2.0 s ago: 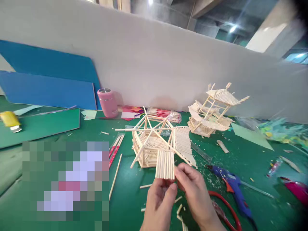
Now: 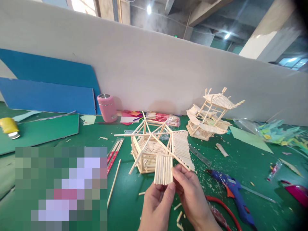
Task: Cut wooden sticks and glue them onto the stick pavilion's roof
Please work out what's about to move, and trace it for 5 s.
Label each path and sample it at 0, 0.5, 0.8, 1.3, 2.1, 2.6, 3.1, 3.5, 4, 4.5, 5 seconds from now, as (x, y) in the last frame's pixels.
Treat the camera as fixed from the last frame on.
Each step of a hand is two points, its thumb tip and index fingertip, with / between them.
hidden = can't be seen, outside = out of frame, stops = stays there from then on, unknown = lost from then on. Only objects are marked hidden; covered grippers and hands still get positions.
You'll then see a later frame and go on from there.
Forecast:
short wooden stick: (143, 194) (143, 194) (143, 194) (155, 194) (183, 223) (186, 204) (180, 180) (177, 177) stops
left hand: (177, 183)/(177, 185) (181, 185)/(178, 187) (165, 198)/(165, 206) (146, 201)/(148, 203) outside (193, 223)/outside (191, 197)/(194, 223) (186, 196)/(187, 219) (186, 195)/(185, 219) (184, 191)/(187, 211) (184, 192)/(189, 208)
right hand: (172, 168)/(171, 176) (176, 168)/(175, 180) (188, 181)/(192, 195) (220, 215)/outside outside/(184, 230) (185, 206)/(187, 220) (181, 178)/(183, 192) (177, 174)/(179, 186) stops

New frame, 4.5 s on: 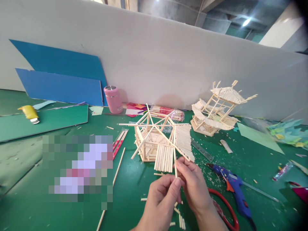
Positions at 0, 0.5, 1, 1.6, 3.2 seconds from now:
short wooden stick: (175, 164) (175, 164) (176, 165) (175, 164) (179, 172)
right hand: (176, 161)/(179, 173) (176, 161)/(179, 174) (177, 163)/(178, 174) (175, 161)/(179, 173) (232, 188)/(239, 184)

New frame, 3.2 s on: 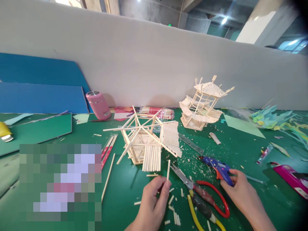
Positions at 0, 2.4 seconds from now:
left hand: (170, 182)/(172, 194) (167, 179)/(170, 188)

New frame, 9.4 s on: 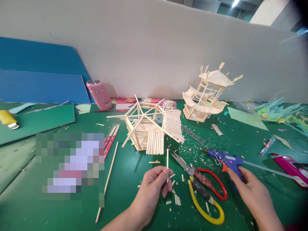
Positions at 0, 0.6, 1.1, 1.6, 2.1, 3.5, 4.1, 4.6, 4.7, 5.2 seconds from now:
short wooden stick: (167, 163) (174, 166) (167, 149) (165, 147) (164, 147) (164, 144) (163, 151) (161, 154) stops
left hand: (171, 168)/(174, 176) (177, 174)/(181, 187) (172, 160)/(175, 173) (170, 158)/(173, 169) (168, 157)/(172, 169) (167, 153)/(174, 162) (167, 160)/(172, 172) (163, 164)/(169, 176) stops
right hand: (229, 169)/(232, 168) (175, 172)/(173, 182) (168, 149)/(167, 159) (166, 147)/(168, 157) (165, 146)/(167, 157) (166, 145)/(167, 155) (182, 160)/(179, 165) (184, 169)/(181, 174) (181, 164)/(178, 173) (175, 151)/(170, 162)

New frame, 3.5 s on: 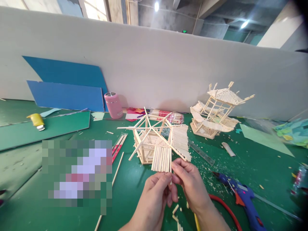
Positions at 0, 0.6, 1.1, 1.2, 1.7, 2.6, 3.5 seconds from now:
short wooden stick: (170, 161) (169, 168) (166, 171) (166, 171) (166, 172) (180, 198) (177, 198)
red and yellow scissors: (218, 203) (218, 203) (218, 203) (218, 203) (218, 203) (206, 204) outside
left hand: (173, 172)/(179, 183) (172, 180)/(177, 194) (168, 184)/(173, 199) (167, 183)/(173, 198) (166, 186)/(173, 200) (173, 209)/outside (171, 211)/(176, 230)
right hand: (172, 162)/(173, 174) (189, 182)/(185, 187) (190, 192)/(187, 198) (187, 186)/(183, 196) (181, 171)/(175, 182) outside/(217, 206) outside

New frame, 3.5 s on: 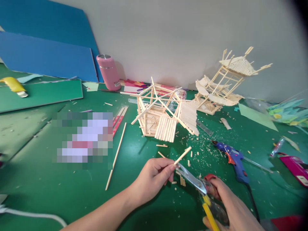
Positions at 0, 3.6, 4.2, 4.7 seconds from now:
red and yellow scissors: (204, 190) hidden (192, 185) (194, 186)
left hand: (177, 166)/(181, 179) (174, 164)/(173, 177) (174, 162)/(172, 178) (173, 163)/(174, 175)

